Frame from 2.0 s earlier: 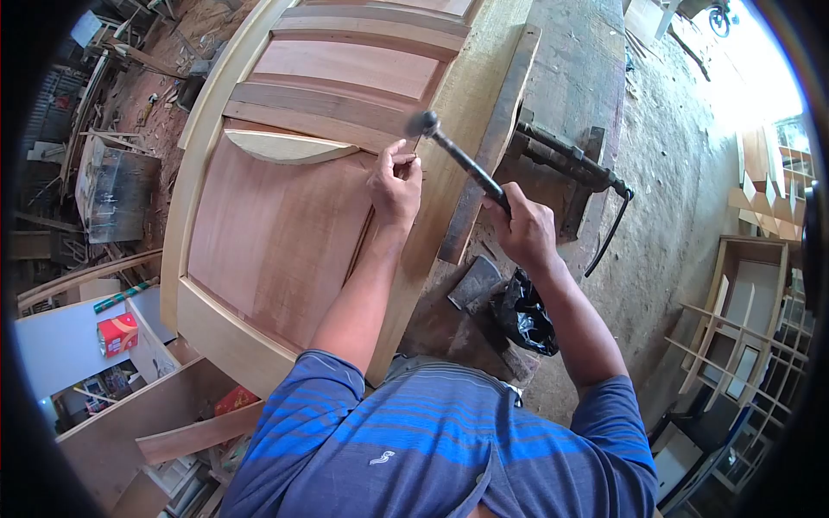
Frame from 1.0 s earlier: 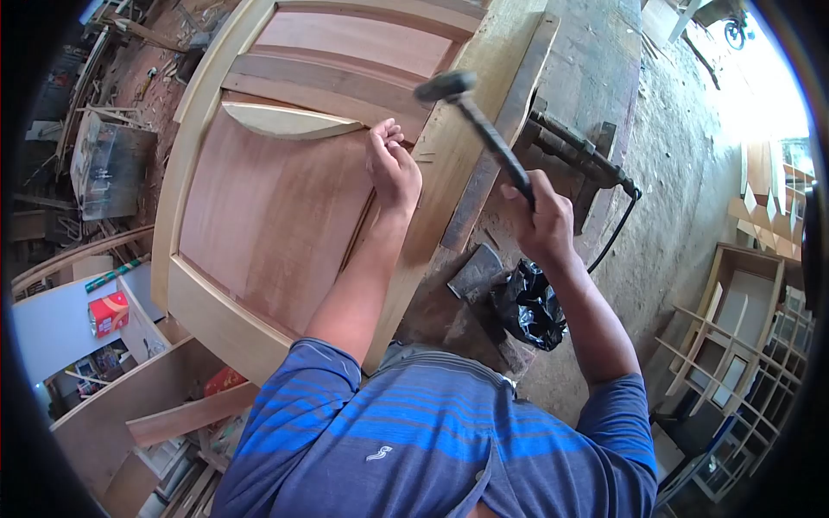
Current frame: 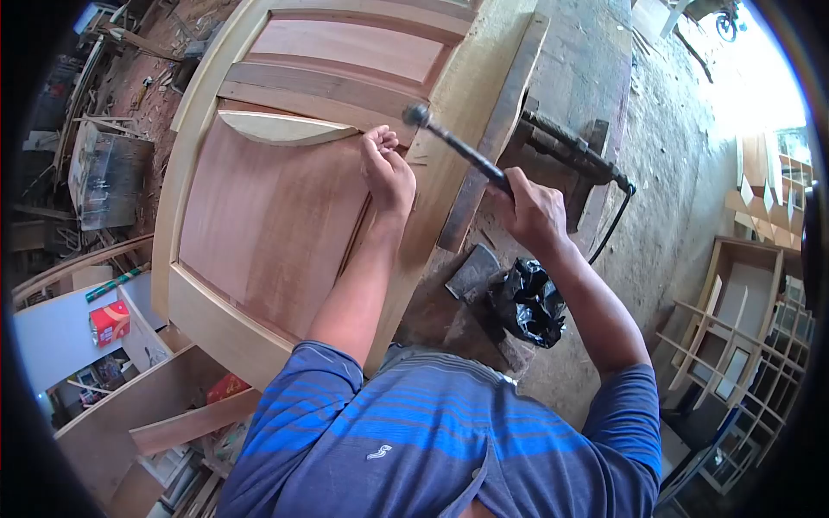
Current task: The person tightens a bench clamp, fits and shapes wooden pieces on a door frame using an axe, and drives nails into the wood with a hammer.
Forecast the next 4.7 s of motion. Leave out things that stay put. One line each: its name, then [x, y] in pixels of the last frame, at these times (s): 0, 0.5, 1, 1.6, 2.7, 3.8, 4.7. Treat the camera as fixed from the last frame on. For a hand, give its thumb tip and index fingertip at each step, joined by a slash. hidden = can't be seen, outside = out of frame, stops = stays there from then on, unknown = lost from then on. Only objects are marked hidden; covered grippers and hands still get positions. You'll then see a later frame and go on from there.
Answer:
ball-peen hammer: [464, 150] [499, 157] [489, 160] [493, 170] [493, 168] [466, 147] [476, 136]
small nail: hidden [421, 155] [419, 165] [419, 136] [415, 128] [416, 130] hidden
left hand: [383, 148]/[383, 128] [419, 152]/[419, 149] [417, 164]/[408, 162] [423, 135]/[422, 127] [408, 127]/[403, 123] [420, 137]/[404, 120] [390, 142]/[387, 115]
right hand: [487, 191]/[508, 186] [514, 202]/[528, 208] [503, 199]/[518, 205] [503, 208]/[518, 215] [498, 209]/[514, 215] [489, 189]/[506, 193] [493, 182]/[513, 183]

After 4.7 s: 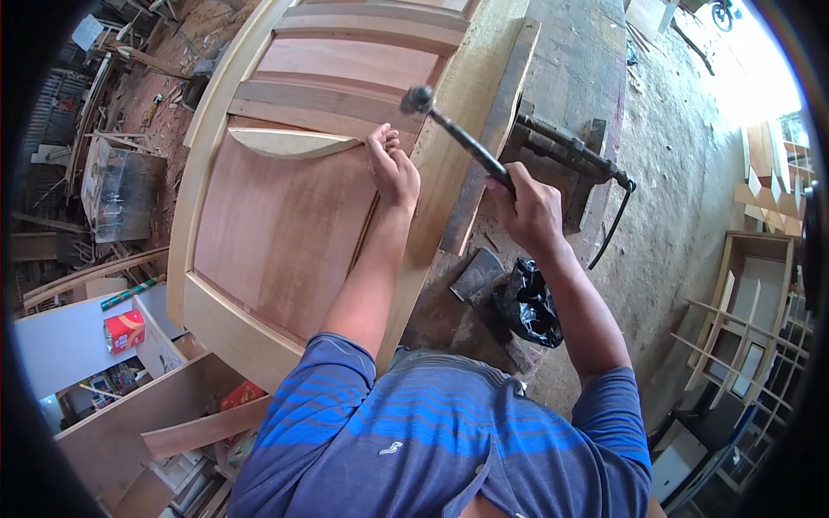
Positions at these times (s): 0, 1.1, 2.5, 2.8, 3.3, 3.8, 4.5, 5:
ball-peen hammer: [468, 141] [468, 145] [464, 168] [460, 170] [469, 165] [475, 162] [475, 160] [500, 156]
small nail: hidden hidden hidden hidden [418, 212] [422, 214] [424, 152] [424, 112]
left hand: [391, 152]/[386, 126] [391, 149]/[389, 130] [420, 213]/[417, 209] [418, 215]/[419, 207] [409, 218]/[408, 204] [416, 217]/[413, 214] [420, 212]/[419, 205] [421, 114]/[418, 109]
right hand: [487, 184]/[506, 184] [486, 185]/[503, 182] [490, 195]/[511, 191] [485, 198]/[503, 193] [489, 193]/[509, 195] [490, 195]/[507, 200] [489, 195]/[507, 201] [505, 192]/[501, 206]

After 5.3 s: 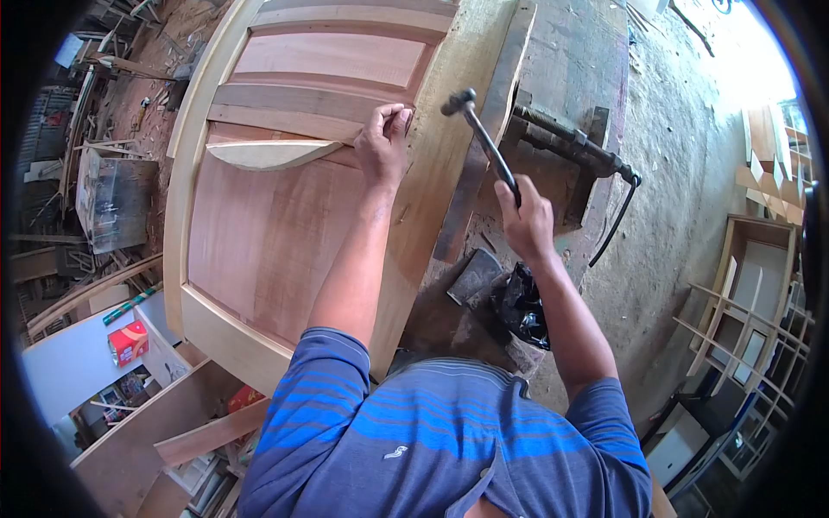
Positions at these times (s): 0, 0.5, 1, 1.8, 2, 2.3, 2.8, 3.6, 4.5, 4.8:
ball-peen hammer: [487, 144] [464, 123] [487, 134] [467, 138] [474, 133] [469, 133] [469, 138] [473, 131] [492, 134] [464, 129]
left hand: [405, 109]/[400, 109] [390, 108]/[385, 107] [411, 117]/[407, 114] [420, 126]/[404, 100] [420, 125]/[404, 99] [419, 126]/[404, 98] [395, 129]/[386, 96] [389, 130]/[391, 104] [383, 131]/[381, 107] [383, 133]/[382, 109]
right hand: [499, 185]/[508, 188] [484, 163]/[506, 162] [496, 173]/[515, 183] [488, 178]/[504, 180] [492, 175]/[510, 181] [490, 174]/[508, 178] [490, 179]/[507, 178] [495, 164]/[514, 171] [499, 178]/[510, 184] [482, 173]/[502, 180]

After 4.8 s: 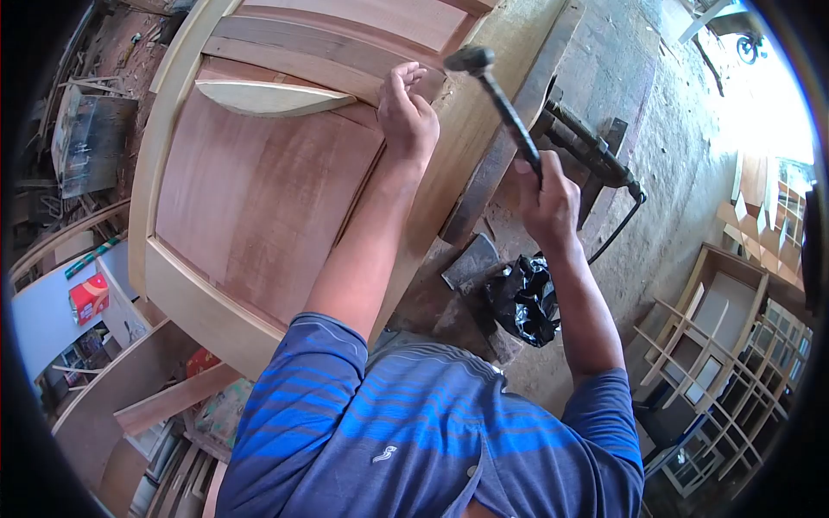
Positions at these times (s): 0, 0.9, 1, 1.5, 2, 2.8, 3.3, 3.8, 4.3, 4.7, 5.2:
ball-peen hammer: [506, 111] [511, 149] [502, 179] [470, 219] [446, 216] [453, 173] [446, 179] [454, 205] [450, 204] [458, 197] [437, 213]
left hand: [408, 94]/[414, 69] [413, 92]/[418, 64] [420, 90]/[422, 65] [452, 93]/[449, 90] [362, 197]/[357, 158] [373, 202]/[356, 149] [378, 198]/[369, 150] [383, 207]/[379, 167] [414, 190]/[412, 183] [498, 259]/[502, 248] [532, 292]/[530, 286]
right hand: [517, 162]/[534, 173] [511, 199]/[503, 211] [494, 219]/[487, 228] [463, 260]/[461, 266] [422, 258]/[430, 247] [412, 199]/[454, 173] [418, 216]/[460, 193] [421, 240]/[451, 228] [417, 245]/[446, 225] [419, 259]/[457, 223] [423, 263]/[448, 222]

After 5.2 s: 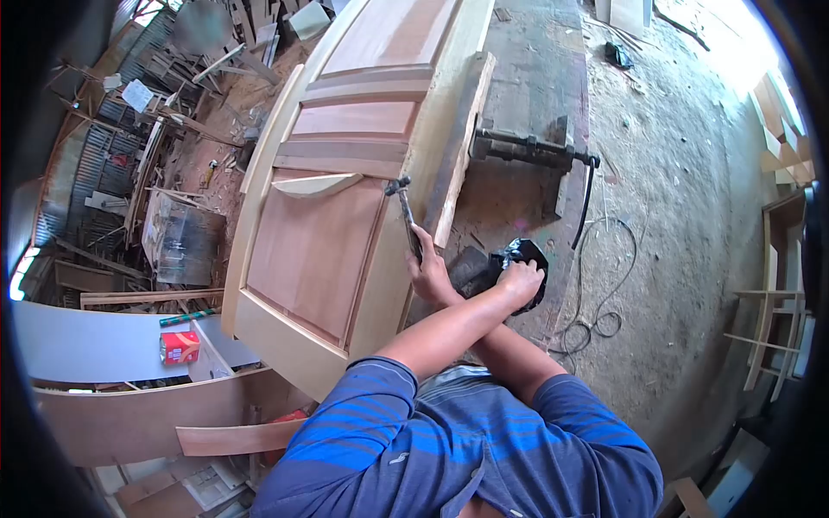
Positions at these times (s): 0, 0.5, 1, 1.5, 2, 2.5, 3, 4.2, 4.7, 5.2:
short axe with dark handle: [474, 278] [474, 278] [474, 278] [474, 278] [474, 278] hidden hidden [464, 302] [463, 315] [362, 365]
handful of nails: hidden hidden hidden hidden hidden hidden [503, 263] [365, 301] [355, 336] [312, 359]
left hand: [530, 283]/[531, 280] [522, 279]/[521, 281] [499, 287]/[506, 283] [505, 286]/[506, 285] [497, 284]/[500, 283] [500, 277]/[511, 277] [505, 264]/[506, 262] [359, 284]/[362, 285] [350, 321]/[361, 319] [305, 346]/[311, 354]
right hand: [409, 257]/[418, 226] [409, 253]/[415, 227] [408, 251]/[412, 227] [409, 250]/[414, 226] [408, 250]/[413, 227] [409, 250]/[413, 226] [408, 251]/[415, 227] [461, 317]/[464, 295] [469, 315]/[477, 292] [396, 347]/[401, 337]

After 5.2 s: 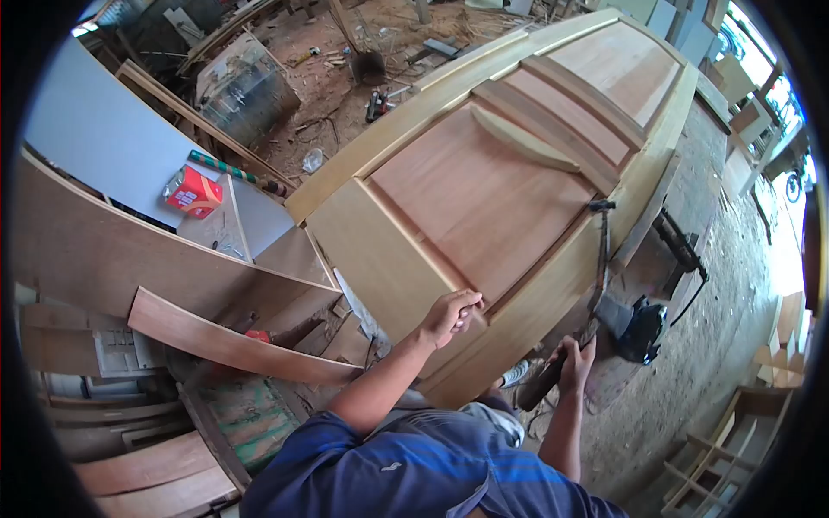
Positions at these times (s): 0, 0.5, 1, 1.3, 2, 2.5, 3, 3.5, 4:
short axe with dark handle: [579, 343] [465, 339] [463, 287] [426, 232] [422, 142] stops
curved pale wood piece: [522, 142] [522, 142] [522, 142] [522, 142] [522, 142] [522, 142] [522, 142] [522, 142] [545, 122]
wooden panel door: [549, 126] [549, 126] [549, 126] [549, 126] [547, 127] [550, 126] [568, 114] stops
handful of nails: [474, 312] [377, 281] [339, 219] hidden hidden hidden hidden hidden hidden
left hand: [475, 293]/[475, 306] [384, 269]/[383, 281] [350, 217]/[345, 224] [330, 179]/[321, 171] [298, 175]/[312, 196] [302, 173]/[307, 192] [337, 156]/[347, 170] [344, 157]/[354, 168] [347, 160]/[343, 167]
right hand: [568, 338]/[575, 330] [482, 337]/[488, 338] [466, 292]/[476, 296] [456, 269]/[464, 270] [438, 402]/[426, 401] [453, 370]/[459, 354] [490, 335]/[493, 329] [508, 217]/[514, 229] [520, 89]/[547, 109]

